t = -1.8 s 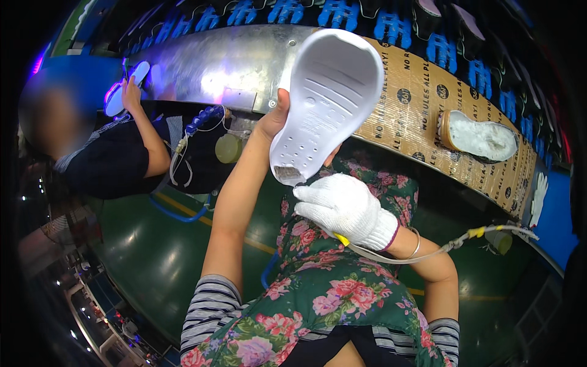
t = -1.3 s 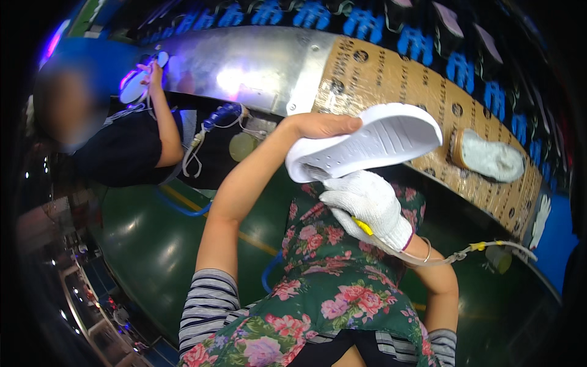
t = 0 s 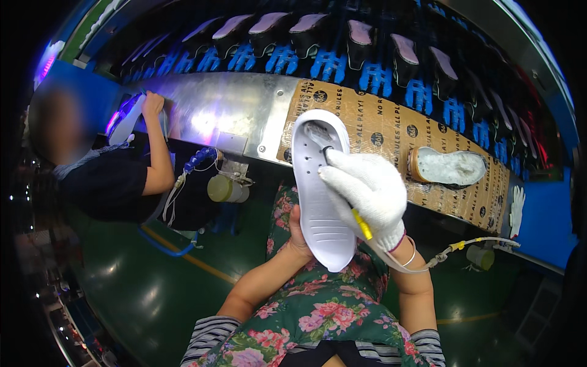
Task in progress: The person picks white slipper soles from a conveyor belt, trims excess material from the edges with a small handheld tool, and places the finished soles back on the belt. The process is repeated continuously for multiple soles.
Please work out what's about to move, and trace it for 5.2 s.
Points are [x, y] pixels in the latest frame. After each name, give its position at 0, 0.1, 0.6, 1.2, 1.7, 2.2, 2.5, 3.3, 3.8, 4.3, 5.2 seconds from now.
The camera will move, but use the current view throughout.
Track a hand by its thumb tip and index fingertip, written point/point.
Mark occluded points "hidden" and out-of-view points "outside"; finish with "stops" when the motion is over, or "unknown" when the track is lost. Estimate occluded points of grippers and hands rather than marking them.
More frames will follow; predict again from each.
white slipper sole: [323, 191] [321, 191] [301, 173] [282, 152] [287, 143] [316, 141] [345, 150] [335, 134] [339, 142] [325, 165] [330, 129]
yellow-handled brush tool with hose: [345, 188] [335, 207] [327, 208] [313, 230] [326, 214] [320, 242] [324, 242] [318, 246] [323, 237] [383, 159] [342, 241]
left hand: [290, 202]/[327, 181] [294, 205]/[329, 184] [271, 190]/[310, 169] [254, 168]/[307, 146] [245, 160]/[307, 136] [250, 150]/[331, 160] [266, 144]/[341, 153] [254, 139]/[338, 151] [267, 138]/[342, 147] [282, 156]/[337, 154] [265, 130]/[340, 134]
right hand: [334, 194]/[323, 175] [326, 203]/[312, 187] [318, 211]/[313, 198] [304, 225]/[297, 217] [315, 225]/[308, 217] [310, 249]/[305, 242] [314, 243]/[303, 233] [309, 245]/[304, 238] [315, 237]/[313, 231] [369, 158]/[366, 145] [334, 254]/[338, 246]

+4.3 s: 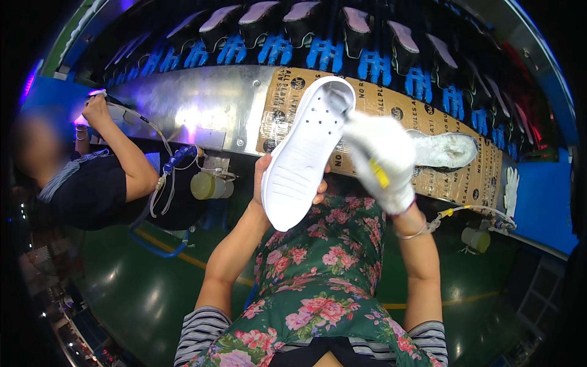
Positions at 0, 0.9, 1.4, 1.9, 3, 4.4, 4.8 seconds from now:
white slipper sole: [305, 154] [306, 117] outside hidden hidden hidden hidden
white slipper sole: hidden hidden hidden hidden hidden [294, 211] [303, 180]
yellow-handled brush tool with hose: [363, 145] [325, 234] [380, 192] [367, 186] [350, 177] [313, 191] [331, 166]
left hand: [259, 149]/[317, 142] [236, 124]/[317, 121] unknown
right hand: [349, 144]/[344, 130] [318, 248]/[321, 240] [375, 193]/[375, 184] [361, 186]/[359, 176] [344, 179]/[343, 173] [302, 201]/[299, 192] [320, 176]/[311, 156]

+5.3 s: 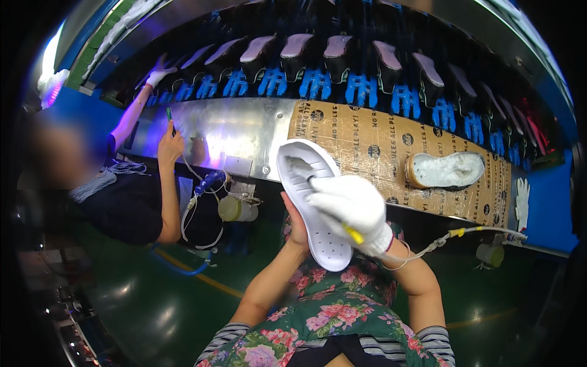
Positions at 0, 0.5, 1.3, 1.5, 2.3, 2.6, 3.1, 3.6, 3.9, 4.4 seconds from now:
white slipper sole: [314, 206] [295, 196] [271, 174] [277, 173] [328, 194] [320, 164] [300, 201] [316, 197] [318, 200] [297, 190]
yellow-handled brush tool with hose: [330, 204] [317, 235] [323, 240] [319, 252] [320, 251] [339, 216] [339, 198] [339, 198] [319, 220] [331, 207]
left hand: [278, 193]/[317, 173] [258, 186]/[304, 168] [231, 176]/[286, 150] [235, 168]/[293, 145] [312, 173]/[332, 182] [301, 137]/[342, 148] [265, 196]/[303, 188] [280, 204]/[322, 189] [294, 213]/[330, 199] [272, 204]/[308, 179]
right hand: [322, 209]/[312, 199] [311, 242]/[303, 235] [312, 244]/[302, 238] [313, 261]/[306, 257] [315, 258]/[305, 251] [332, 221]/[328, 216] [335, 202]/[332, 193] [330, 204]/[320, 189] [316, 223]/[302, 210] [323, 216]/[319, 202]

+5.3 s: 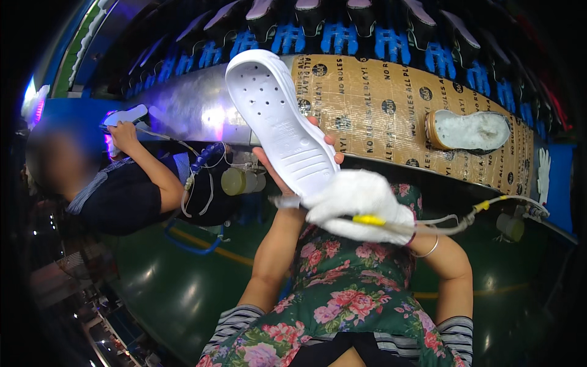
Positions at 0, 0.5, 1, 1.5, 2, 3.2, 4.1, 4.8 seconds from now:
white slipper sole: [283, 128] [299, 118] [348, 123] [362, 134] [355, 112] [308, 128] hidden hidden
yellow-handled brush tool with hose: [332, 212] [341, 224] [340, 237] [341, 232] [340, 222] [414, 161] [411, 168] [398, 161]
left hand: [248, 148]/[299, 112] [249, 143]/[332, 120] [265, 133]/[345, 128] [270, 126]/[349, 124] [264, 124]/[347, 118] [259, 143]/[321, 123] unknown
right hand: [326, 219]/[313, 214] [333, 228]/[322, 227] [334, 242]/[325, 239] [335, 242]/[323, 236] [329, 228]/[321, 222] [405, 169]/[407, 158] [401, 167]/[402, 157] [389, 164]/[390, 154]

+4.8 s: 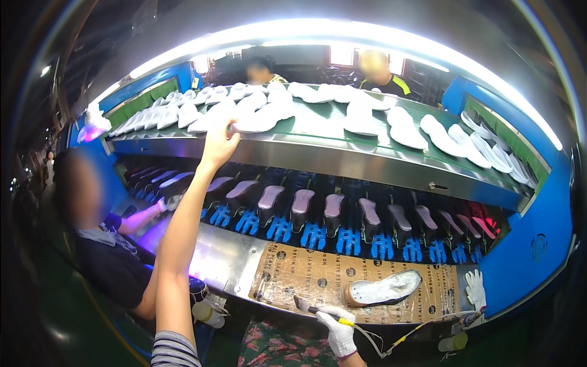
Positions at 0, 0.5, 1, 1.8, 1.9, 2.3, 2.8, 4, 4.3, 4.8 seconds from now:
white slipper sole: [215, 116] [249, 313] [273, 336] [268, 326] [263, 324] [255, 318] [241, 303] [266, 298] [278, 305] [242, 289]
yellow-handled brush tool with hose: [325, 314] [310, 306] [287, 316] [269, 325] [269, 330] [274, 324] [266, 342] [270, 347] [271, 343] [292, 310]
left hand: [237, 134]/[237, 121] [219, 271]/[221, 262] [245, 319]/[286, 320] [242, 312]/[276, 306] [238, 311]/[271, 304] [223, 308]/[258, 295] [211, 298]/[261, 298] [238, 281]/[284, 297] [264, 284]/[289, 306] [222, 279]/[239, 268]
right hand: [318, 316]/[319, 309] [303, 311]/[303, 304] [280, 322]/[277, 313] [266, 330]/[256, 321] [268, 339]/[259, 329] [271, 331]/[265, 324] [262, 348]/[255, 340] [266, 350]/[259, 345] [268, 346]/[259, 340] [289, 312]/[288, 305]

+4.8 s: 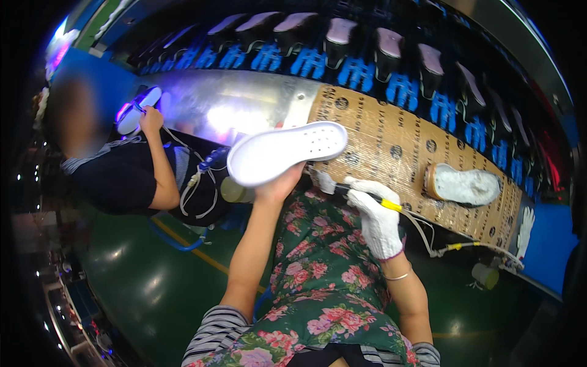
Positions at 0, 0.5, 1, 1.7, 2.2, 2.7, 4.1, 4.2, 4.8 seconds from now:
white slipper sole: [286, 152] [326, 196] [335, 199] [313, 169] [303, 156] [312, 154] [361, 156] [359, 155] [351, 159]
yellow-handled brush tool with hose: [358, 194] [360, 207] [338, 218] [331, 227] [336, 226] [342, 240] [329, 262] [334, 256] [373, 211]
left hand: [258, 142]/[281, 123] [290, 205]/[337, 189] [311, 203]/[345, 194] [283, 183]/[333, 169] [271, 169]/[326, 151] [265, 169]/[331, 150] [283, 144]/[363, 166] [280, 144]/[362, 167] [307, 146]/[358, 151]
right hand: [353, 196]/[353, 186] [348, 212]/[348, 202] [331, 215]/[321, 203] [324, 228]/[318, 217] [329, 233]/[322, 225] [330, 248]/[325, 244] [321, 265]/[317, 258] [324, 260]/[321, 253] [361, 219]/[363, 210]

